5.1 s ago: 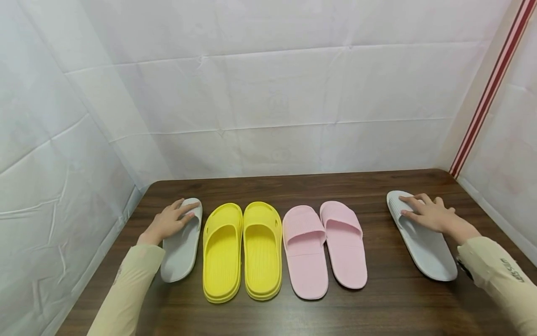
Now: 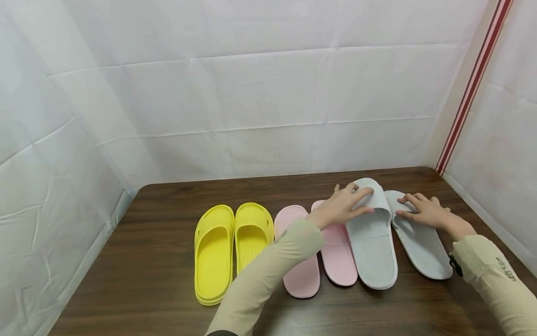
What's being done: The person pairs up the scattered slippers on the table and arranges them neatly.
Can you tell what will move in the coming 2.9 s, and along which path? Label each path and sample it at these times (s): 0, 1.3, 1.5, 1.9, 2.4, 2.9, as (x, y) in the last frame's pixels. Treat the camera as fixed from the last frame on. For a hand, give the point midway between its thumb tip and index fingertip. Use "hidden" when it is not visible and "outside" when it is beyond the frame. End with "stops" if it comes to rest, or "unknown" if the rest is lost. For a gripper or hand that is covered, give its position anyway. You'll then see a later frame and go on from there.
light grey slipper: (372, 233) (379, 245) stops
left hand: (364, 200) (371, 221) (376, 233) (378, 260) (383, 280) (379, 277)
right hand: (385, 204) (386, 205) (387, 205) (393, 212) (400, 239) (404, 255)

